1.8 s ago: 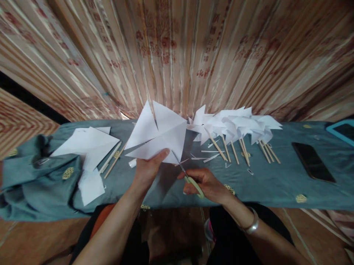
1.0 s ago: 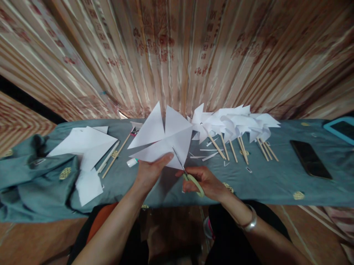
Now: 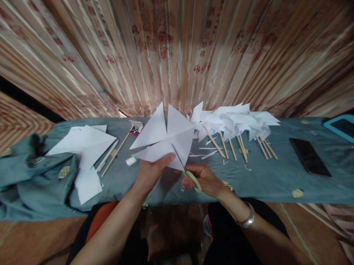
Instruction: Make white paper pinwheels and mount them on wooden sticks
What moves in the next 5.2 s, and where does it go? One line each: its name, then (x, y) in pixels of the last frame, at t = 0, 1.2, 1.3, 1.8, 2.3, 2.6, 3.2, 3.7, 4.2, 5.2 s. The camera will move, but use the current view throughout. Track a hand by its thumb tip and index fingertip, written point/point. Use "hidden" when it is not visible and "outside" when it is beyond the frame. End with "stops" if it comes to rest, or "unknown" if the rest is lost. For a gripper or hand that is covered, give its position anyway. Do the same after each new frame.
white paper square with diagonal slits: (166, 138) (167, 138) (166, 138) (167, 138) (167, 138) (165, 136) (168, 138) (168, 137) (168, 138) (155, 136)
green-handled scissors: (187, 172) (186, 171) (185, 172) (185, 173) (185, 172) (184, 173) (184, 172) (184, 171) (183, 171) (212, 159)
left hand: (175, 154)/(168, 146) (175, 153)/(169, 146) (173, 152)/(168, 144) (174, 153)/(169, 144) (175, 154)/(168, 147) (174, 152)/(167, 144) (175, 155)/(169, 148) (175, 154)/(169, 150) (175, 154)/(168, 147) (162, 151)/(156, 136)
right hand: (179, 185)/(176, 178) (178, 183)/(178, 178) (179, 183)/(177, 178) (179, 181)/(175, 177) (180, 179)/(174, 178) (180, 180)/(173, 178) (177, 179)/(175, 177) (175, 181)/(175, 178) (174, 181)/(176, 176) (207, 169)/(202, 164)

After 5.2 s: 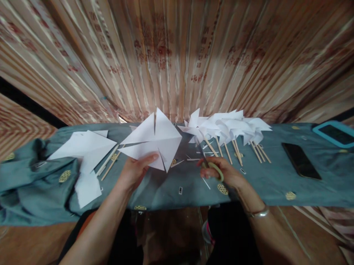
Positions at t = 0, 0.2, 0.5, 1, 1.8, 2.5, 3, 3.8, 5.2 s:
white paper square with diagonal slits: (154, 141) (167, 150) (176, 162) (183, 147) (149, 138) stops
green-handled scissors: (207, 163) (216, 149) (206, 155) (201, 150) (183, 172) (174, 182) stops
left hand: (161, 155)/(155, 141) (168, 166)/(164, 153) (175, 174)/(173, 163) (177, 164)/(179, 151) (162, 147)/(157, 143) (163, 149)/(157, 145) (164, 149)/(160, 146) (163, 148)/(159, 147) (157, 146)/(155, 144)
right hand: (203, 172)/(199, 167) (205, 155)/(205, 149) (195, 166)/(198, 155) (189, 155)/(192, 151) (176, 178)/(172, 173) (165, 193)/(164, 188) (166, 190)/(165, 188) (164, 193)/(165, 186) (163, 191)/(165, 185)

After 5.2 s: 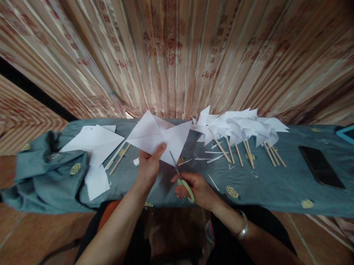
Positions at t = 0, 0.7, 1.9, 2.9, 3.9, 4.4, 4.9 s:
white paper square with diagonal slits: (160, 136) (166, 137) (170, 139) (174, 142) (174, 142) (172, 141) (138, 138)
green-handled scissors: (181, 180) (183, 177) (185, 176) (187, 176) (188, 176) (188, 178) (197, 178)
left hand: (167, 143)/(164, 141) (172, 148)/(167, 144) (175, 151)/(172, 149) (179, 154)/(177, 153) (180, 154)/(176, 154) (177, 154)/(174, 154) (149, 147)/(139, 145)
right hand: (172, 191)/(174, 183) (174, 188)/(175, 182) (174, 185)/(175, 179) (175, 182)/(180, 183) (176, 180)/(179, 183) (175, 184)/(176, 184) (199, 189)/(197, 177)

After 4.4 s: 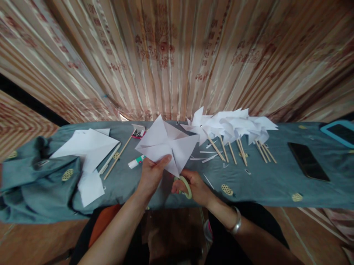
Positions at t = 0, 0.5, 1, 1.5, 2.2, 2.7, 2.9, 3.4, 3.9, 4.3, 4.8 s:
white paper square with diagonal slits: (167, 143) (132, 141) (139, 151) (169, 174) stops
green-handled scissors: (182, 179) (192, 178) (192, 176) (209, 165) (212, 164) stops
green and white glue stick: (139, 160) (139, 160) (139, 160) (139, 160) (139, 160) (141, 159) (142, 159) (172, 155) (182, 161) (184, 156) (174, 162)
left hand: (172, 155)/(169, 155) (143, 150)/(133, 148) (145, 162)/(139, 155) (167, 184)/(163, 175) (148, 181)/(155, 171) (136, 165)/(138, 159) (139, 167)/(141, 160) (139, 169)/(142, 159) (136, 163)/(138, 152) (153, 180)/(160, 170) (170, 197)/(172, 179)
right hand: (169, 185)/(172, 185) (194, 189)/(192, 177) (191, 182)/(198, 182) (211, 170)/(213, 162) (173, 180)/(167, 172) (162, 173)/(158, 167) (155, 172)/(156, 163) (178, 148)/(179, 154) (185, 152)/(184, 155) (187, 154)/(186, 153) (173, 165)/(176, 162)

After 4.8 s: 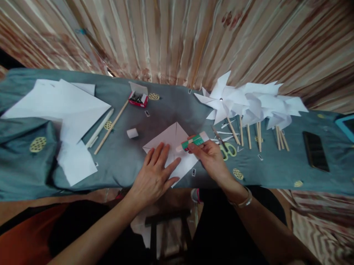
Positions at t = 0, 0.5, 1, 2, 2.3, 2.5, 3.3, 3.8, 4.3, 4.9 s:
green and white glue stick: (193, 142) (191, 143) (189, 141) (182, 137) (180, 138) (179, 138) (178, 142) (181, 147) (184, 149) (192, 143)
right hand: (188, 145)/(189, 141) (184, 148)/(186, 141) (180, 148)/(183, 142) (174, 148)/(177, 142) (171, 148)/(174, 144) (171, 149)/(174, 145) (172, 153)/(173, 147) (175, 156)/(176, 150) (177, 158)/(177, 150) (183, 149)/(185, 143)

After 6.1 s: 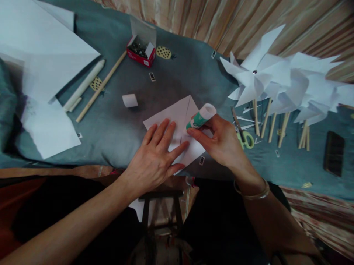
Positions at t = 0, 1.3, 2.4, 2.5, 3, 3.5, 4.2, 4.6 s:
green and white glue stick: (200, 118) (195, 124) (191, 121) (193, 120) (228, 115) (227, 114) (232, 113) (223, 118)
white glue stick cap: (130, 100) (130, 100) (130, 100) (130, 100) (130, 100) (130, 100) (128, 97) (131, 90)
left hand: (182, 166)/(188, 144) (183, 166)/(188, 143) (183, 165)/(188, 145) (183, 166)/(188, 145) (182, 165)/(188, 144) (175, 165)/(189, 143) (133, 114)/(139, 93) (138, 95)/(132, 82)
right hand: (188, 130)/(192, 123) (184, 135)/(188, 127) (181, 131)/(185, 124) (182, 131)/(187, 124) (219, 120)/(216, 116) (233, 108)/(223, 110) (242, 111)/(237, 114) (237, 128)/(225, 117)

